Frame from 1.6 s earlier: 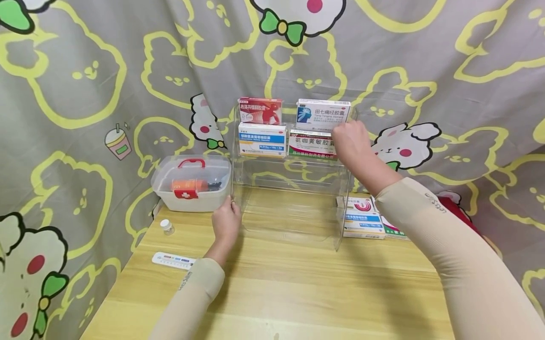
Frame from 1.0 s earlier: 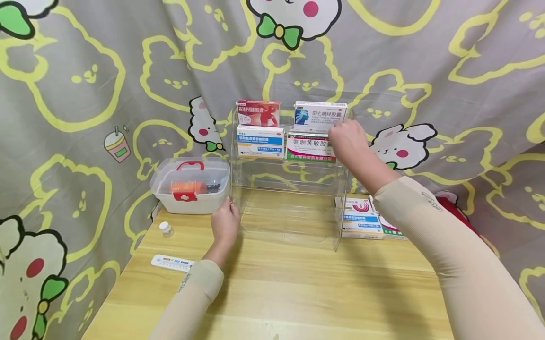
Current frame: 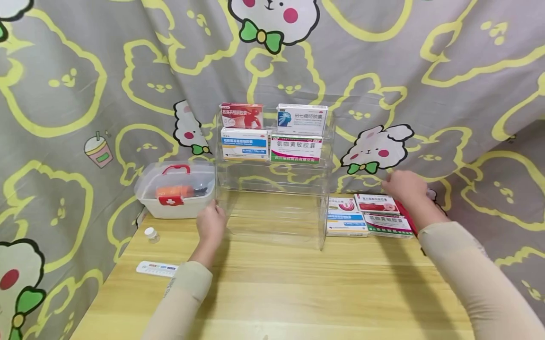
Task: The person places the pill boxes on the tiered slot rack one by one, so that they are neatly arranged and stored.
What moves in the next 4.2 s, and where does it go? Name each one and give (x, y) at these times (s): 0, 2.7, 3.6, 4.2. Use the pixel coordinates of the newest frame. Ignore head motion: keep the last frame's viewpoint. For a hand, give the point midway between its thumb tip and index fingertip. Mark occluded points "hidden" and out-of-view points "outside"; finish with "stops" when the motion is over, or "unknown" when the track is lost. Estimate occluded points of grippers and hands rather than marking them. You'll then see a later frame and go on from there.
white pill box with magenta and green stripes: (388, 225) (401, 221) (402, 159) (364, 142)
right hand: (390, 189) (417, 215) (426, 162) (389, 142)

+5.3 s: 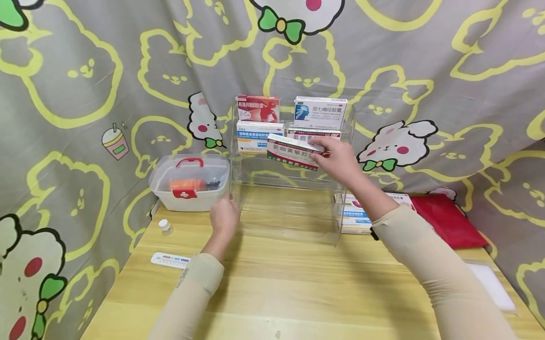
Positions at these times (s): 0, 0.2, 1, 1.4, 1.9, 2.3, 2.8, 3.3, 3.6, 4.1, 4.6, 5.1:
white pill box with magenta and green stripes: (294, 152) (283, 157) (268, 165) (261, 170) stops
white and blue pill box: (356, 220) (356, 220) (356, 220) (356, 220) (356, 220) (356, 220) (356, 220) (356, 220) (356, 220) (356, 220) (356, 220) (368, 226)
right hand: (311, 148) (299, 153) (280, 160) (276, 164) (279, 161) (281, 159) (287, 155) (341, 138) (362, 155) (376, 176) (377, 207) (374, 219)

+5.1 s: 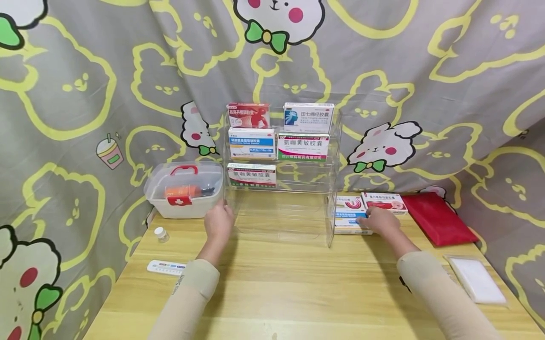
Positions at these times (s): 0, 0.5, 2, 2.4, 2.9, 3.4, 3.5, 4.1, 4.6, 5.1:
white and blue pill box: (352, 223) (354, 228) (374, 211) (380, 184) (367, 164) (323, 156) (315, 159) (301, 162) (299, 172) (301, 173)
right hand: (365, 219) (368, 218) (393, 205) (404, 180) (393, 159) (343, 150) (336, 151) (321, 152) (315, 162) (317, 164)

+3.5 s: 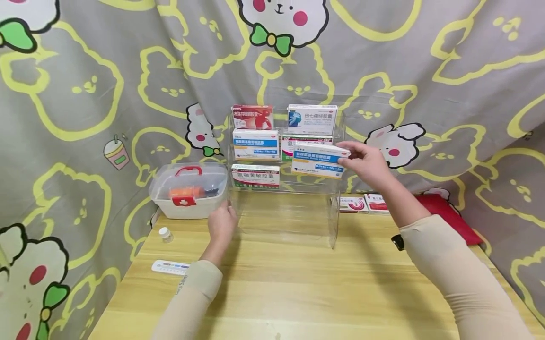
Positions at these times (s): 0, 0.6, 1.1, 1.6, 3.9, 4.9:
white and blue pill box: (319, 160) (305, 163) (303, 172) stops
right hand: (339, 152) (324, 153) (318, 163) (320, 165) (405, 207) (397, 214)

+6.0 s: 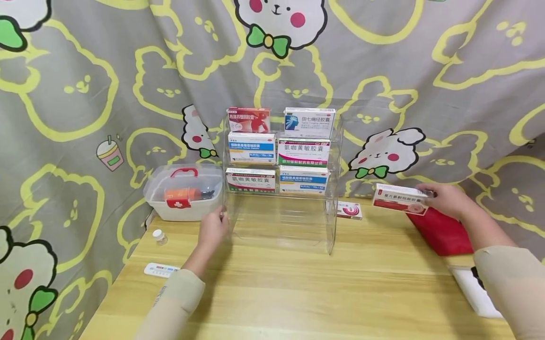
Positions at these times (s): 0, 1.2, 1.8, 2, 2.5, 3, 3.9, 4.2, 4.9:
white and red pill box: (400, 199) (332, 179) (282, 188) (274, 191) (259, 198) (251, 205) stops
right hand: (423, 195) (354, 176) (299, 184) (289, 187) (273, 195) (265, 198) (269, 201) (271, 202) (277, 189)

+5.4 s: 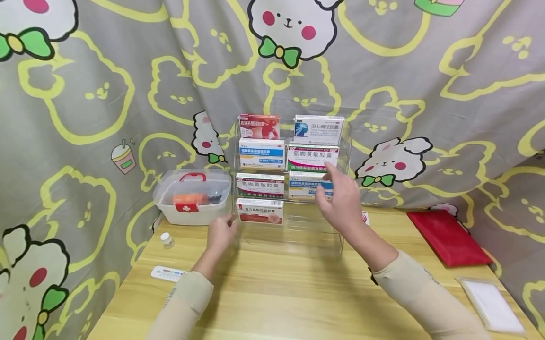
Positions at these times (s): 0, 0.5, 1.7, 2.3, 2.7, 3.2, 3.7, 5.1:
white pill box with red ring design: (364, 218) (364, 218) (352, 216) (356, 219) (363, 221) (379, 215) (388, 197) hidden
right hand: (323, 175) (368, 166) (362, 214) (366, 222) (381, 226) (398, 214) (410, 197) unknown

